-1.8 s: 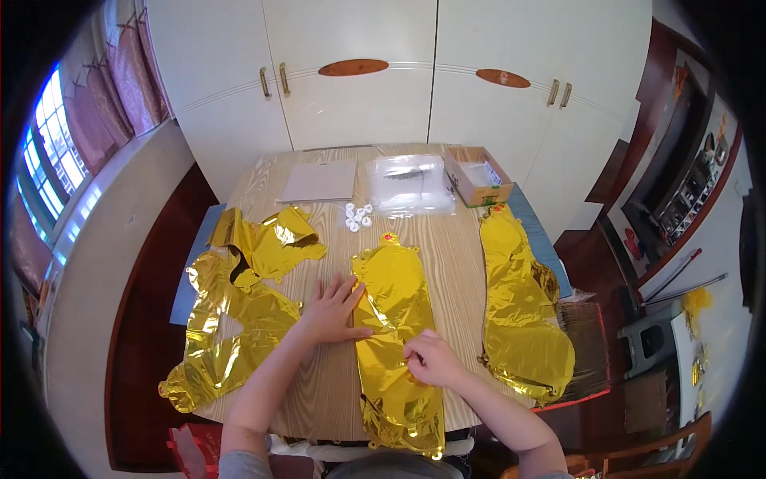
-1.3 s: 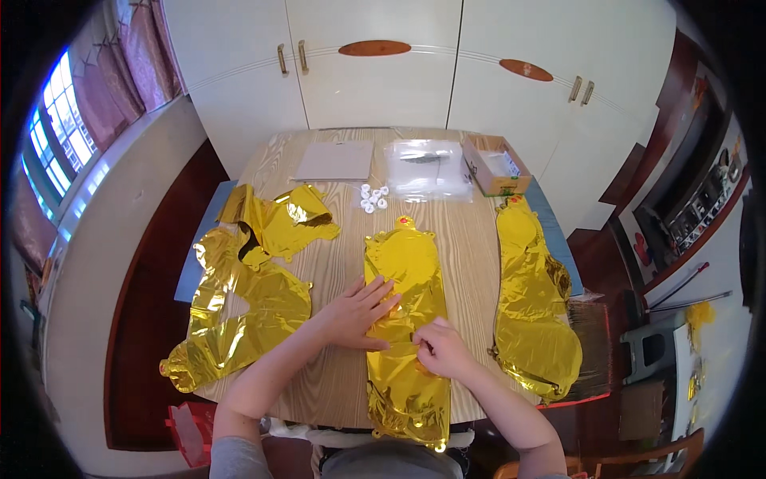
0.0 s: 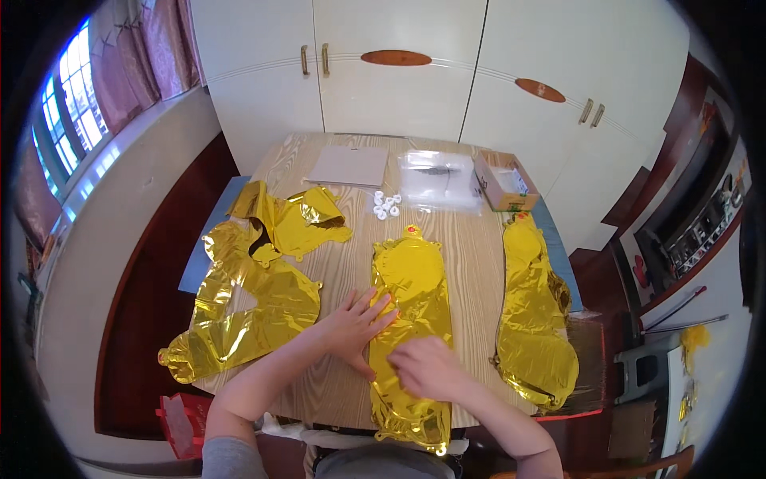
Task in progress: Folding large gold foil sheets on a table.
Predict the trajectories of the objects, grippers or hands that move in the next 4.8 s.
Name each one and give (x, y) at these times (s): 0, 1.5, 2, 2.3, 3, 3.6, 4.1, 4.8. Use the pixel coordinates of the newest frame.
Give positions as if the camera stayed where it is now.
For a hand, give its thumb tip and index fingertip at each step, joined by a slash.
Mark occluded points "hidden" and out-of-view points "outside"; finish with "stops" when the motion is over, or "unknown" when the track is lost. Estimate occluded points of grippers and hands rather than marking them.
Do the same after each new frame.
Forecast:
left hand: (369, 379)/(393, 310) (397, 353)/(400, 306) (392, 338)/(383, 285) (388, 317)/(373, 266) (382, 308)/(370, 263) (381, 296)/(370, 258) (369, 269)/(359, 241) (385, 313)/(371, 278)
right hand: (402, 376)/(395, 359) (390, 394)/(375, 370) (389, 394)/(375, 369) (391, 393)/(381, 359) (381, 385)/(373, 356) (386, 403)/(369, 384) (387, 402)/(366, 386) (437, 278)/(440, 263)

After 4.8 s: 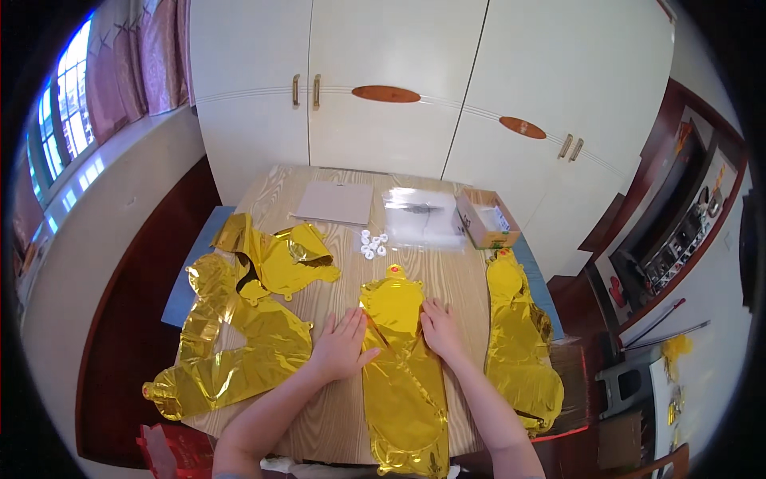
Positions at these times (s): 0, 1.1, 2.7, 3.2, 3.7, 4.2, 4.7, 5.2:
right hand: (424, 315)/(425, 301) (420, 302)/(413, 286) (420, 382)/(412, 363) (418, 383)/(408, 366) stops

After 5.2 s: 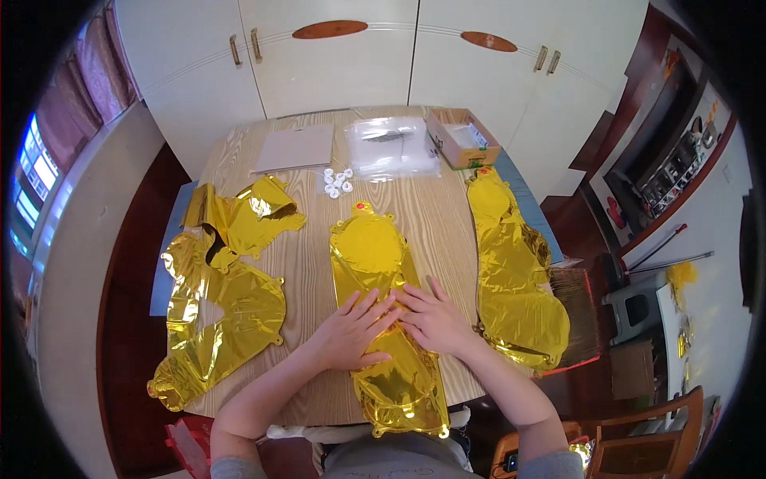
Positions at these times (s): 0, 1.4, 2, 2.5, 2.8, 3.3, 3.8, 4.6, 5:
left hand: (389, 359)/(394, 308) (389, 362)/(394, 341) (391, 361)/(395, 340) (391, 361)/(395, 339) (391, 362)/(396, 338) (391, 361)/(396, 336) (391, 362)/(396, 336) (400, 265)/(388, 263) (399, 262)/(390, 263)
right hand: (405, 326)/(395, 310) (411, 318)/(399, 297) (430, 311)/(416, 296) (421, 277)/(407, 266) (415, 266)/(405, 254) (417, 301)/(407, 256) (431, 348)/(416, 284) (420, 346)/(412, 324) (420, 346)/(413, 325)

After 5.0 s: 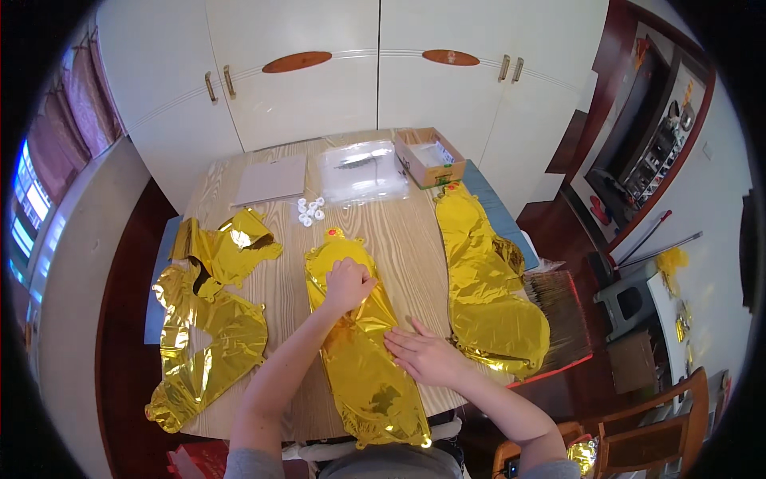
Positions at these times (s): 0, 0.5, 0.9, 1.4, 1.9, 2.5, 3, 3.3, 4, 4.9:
long folded gold foil balloon: (361, 334) (361, 335) (361, 334) (361, 334) (361, 335) (361, 336) (360, 335) (363, 334) (363, 337) (355, 320)
left hand: (373, 283)/(365, 284) (374, 283)/(369, 280) (392, 341)/(393, 327) (391, 327)/(385, 308) (384, 298)/(376, 281) (387, 315)/(372, 260) (385, 315)/(370, 261) (384, 313)/(370, 262) (390, 314)/(373, 260) (292, 192)/(286, 190)
right hand: (397, 361)/(388, 342) (399, 363)/(388, 344) (400, 364)/(391, 350) (399, 364)/(388, 345) (399, 364)/(388, 345) (406, 377)/(395, 356) (411, 335)/(402, 321) (397, 339)/(393, 313) (408, 363)/(397, 335) (397, 374)/(384, 353)

